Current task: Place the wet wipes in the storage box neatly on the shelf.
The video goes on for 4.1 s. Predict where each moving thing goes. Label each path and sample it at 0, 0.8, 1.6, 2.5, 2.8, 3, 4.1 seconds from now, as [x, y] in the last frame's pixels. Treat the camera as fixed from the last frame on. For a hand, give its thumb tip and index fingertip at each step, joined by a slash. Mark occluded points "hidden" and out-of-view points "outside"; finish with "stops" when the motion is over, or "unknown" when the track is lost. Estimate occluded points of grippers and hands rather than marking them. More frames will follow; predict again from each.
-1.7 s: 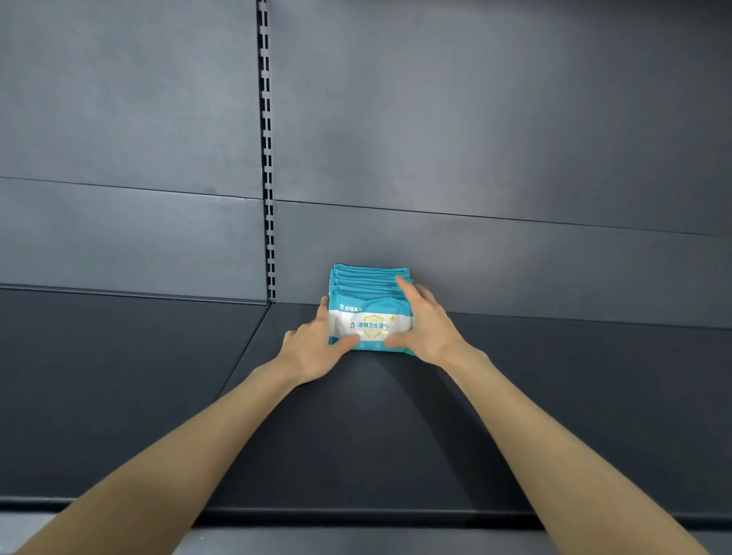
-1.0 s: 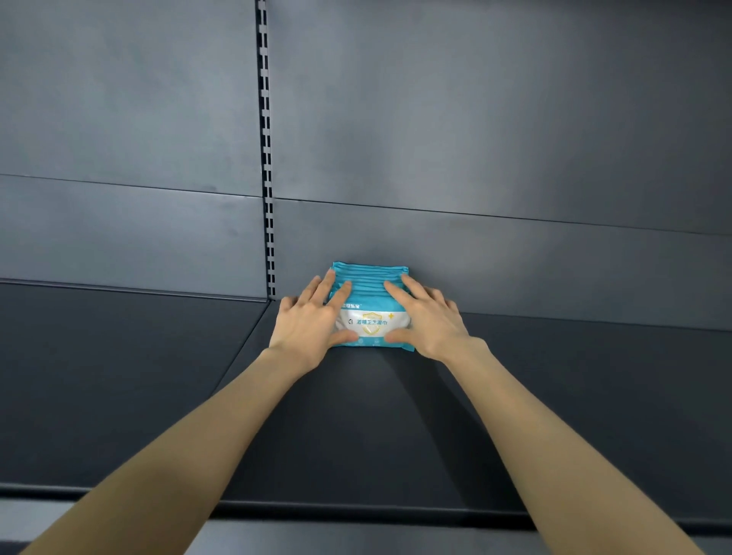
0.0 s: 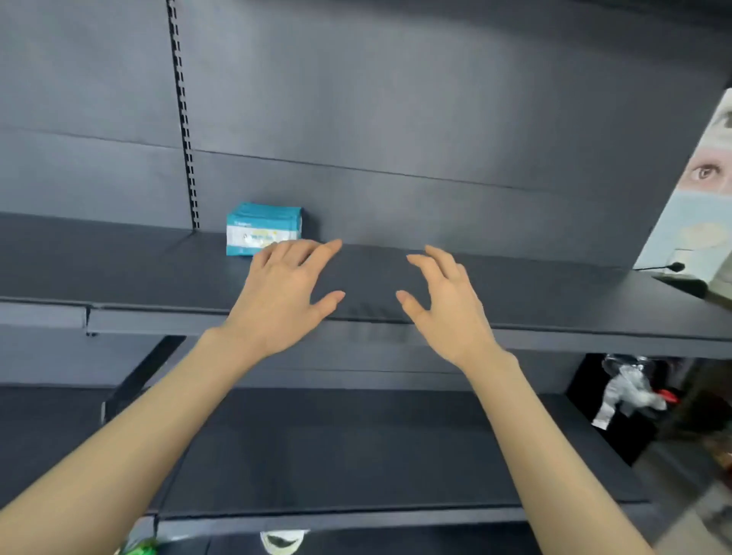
teal and white wet wipes pack: hidden outside outside outside outside outside [92, 319]
teal and white wet wipes pack: hidden outside outside outside outside outside [187, 331]
left hand: [343, 290]/[334, 243] outside outside outside outside outside [97, 350]/[96, 323]
right hand: [401, 287]/[410, 250] outside outside outside outside outside [193, 341]/[220, 307]

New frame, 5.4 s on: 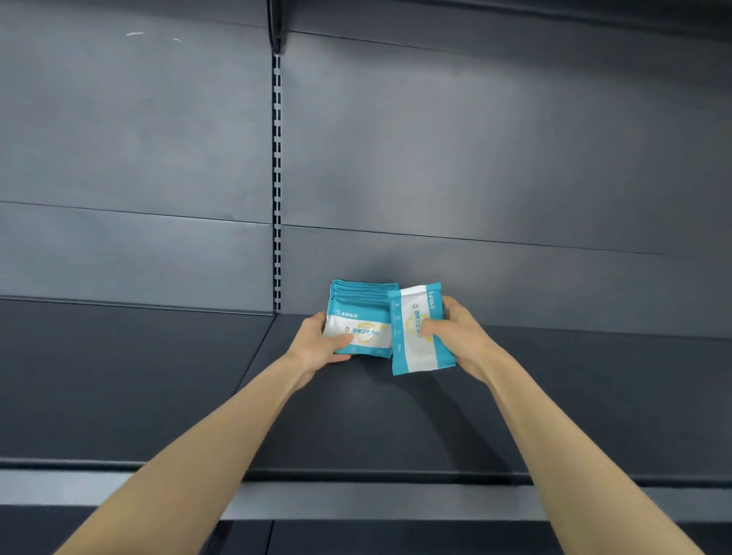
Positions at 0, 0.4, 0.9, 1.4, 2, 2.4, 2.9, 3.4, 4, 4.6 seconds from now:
teal and white wet wipes pack: [419, 328] [401, 315] [366, 339] [366, 339] [374, 341] stops
left hand: [351, 338]/[347, 323] [353, 341]/[326, 321] [352, 349]/[335, 326] [350, 346]/[335, 326] [354, 326]/[336, 282] [509, 360]/[473, 290] outside outside outside outside
right hand: [417, 327]/[419, 304] [409, 321]/[413, 299] [372, 338]/[376, 289] [382, 344]/[377, 297] [399, 319]/[400, 269] [559, 354]/[560, 295] outside outside outside outside

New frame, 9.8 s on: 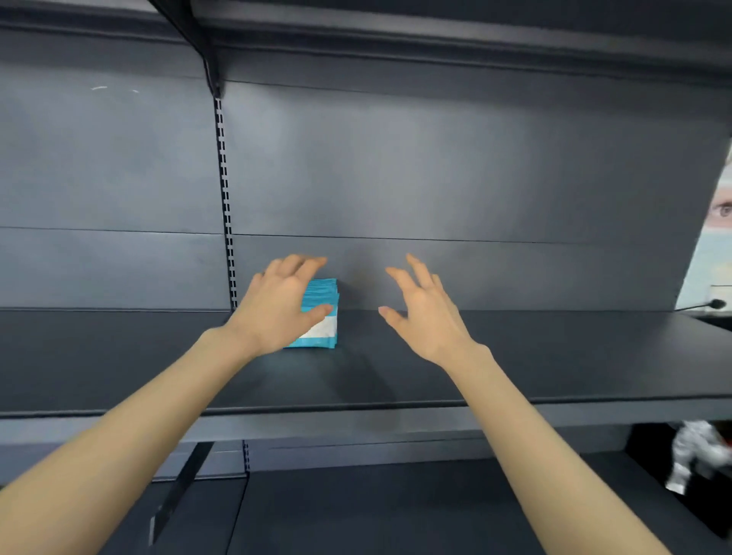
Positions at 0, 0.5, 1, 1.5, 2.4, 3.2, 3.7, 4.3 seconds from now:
teal and white wet wipes pack: hidden hidden outside outside outside outside outside [415, 388]
teal and white wet wipes pack: hidden hidden outside outside outside outside outside [464, 344]
left hand: [330, 301]/[324, 255] outside/[477, 501] outside outside outside outside outside [397, 394]/[382, 388]
right hand: [384, 302]/[389, 263] [563, 533]/[545, 480] outside outside outside outside [616, 546]/[596, 502] [470, 343]/[472, 331]

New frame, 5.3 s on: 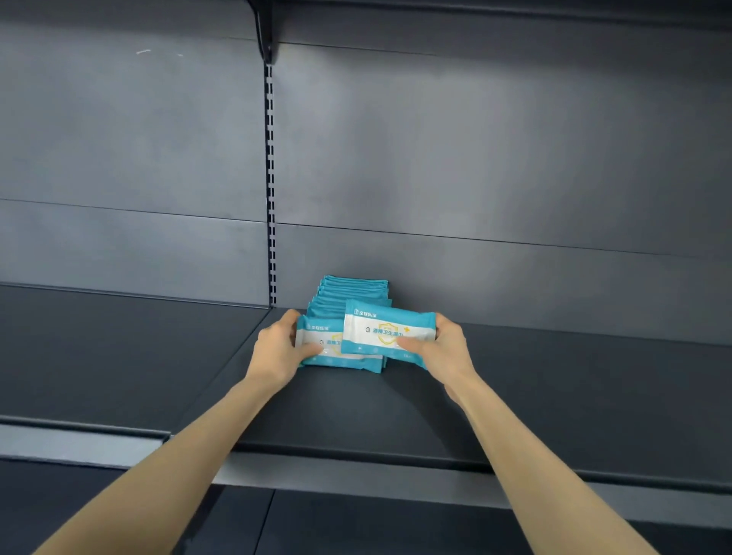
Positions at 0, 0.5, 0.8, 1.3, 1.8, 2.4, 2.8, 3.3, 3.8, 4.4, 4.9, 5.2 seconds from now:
teal and white wet wipes pack: [389, 333] [368, 334] [340, 345] stops
left hand: [320, 345]/[304, 329] [315, 349]/[302, 334] [321, 373]/[307, 319] [325, 361]/[311, 334] [325, 358]/[312, 331] [320, 358]/[314, 334] [315, 327]/[304, 290] [555, 349]/[527, 265] outside outside outside outside
right hand: [395, 337]/[408, 320] [375, 337]/[388, 320] [350, 349]/[381, 320] [353, 359]/[356, 303] [350, 355]/[354, 302] [348, 358]/[353, 303] [374, 327]/[380, 282] [620, 343]/[614, 283] outside outside outside outside

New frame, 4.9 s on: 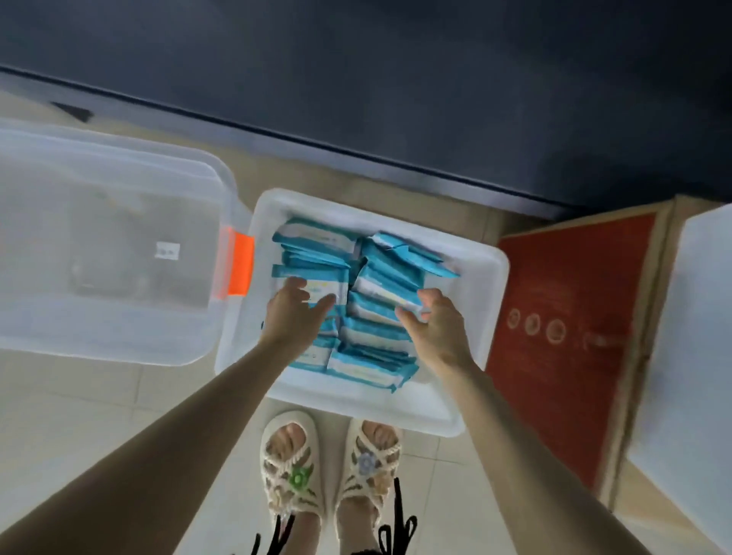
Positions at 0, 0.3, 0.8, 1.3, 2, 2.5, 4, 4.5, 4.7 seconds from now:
teal and white wet wipes pack: [313, 247] [313, 247] [310, 266] hidden hidden hidden hidden hidden hidden
left hand: [333, 294]/[306, 281] [335, 234]/[314, 247] [327, 278]/[323, 282] unknown
right hand: [396, 306]/[416, 290] [384, 273]/[405, 263] [394, 282]/[394, 288] unknown

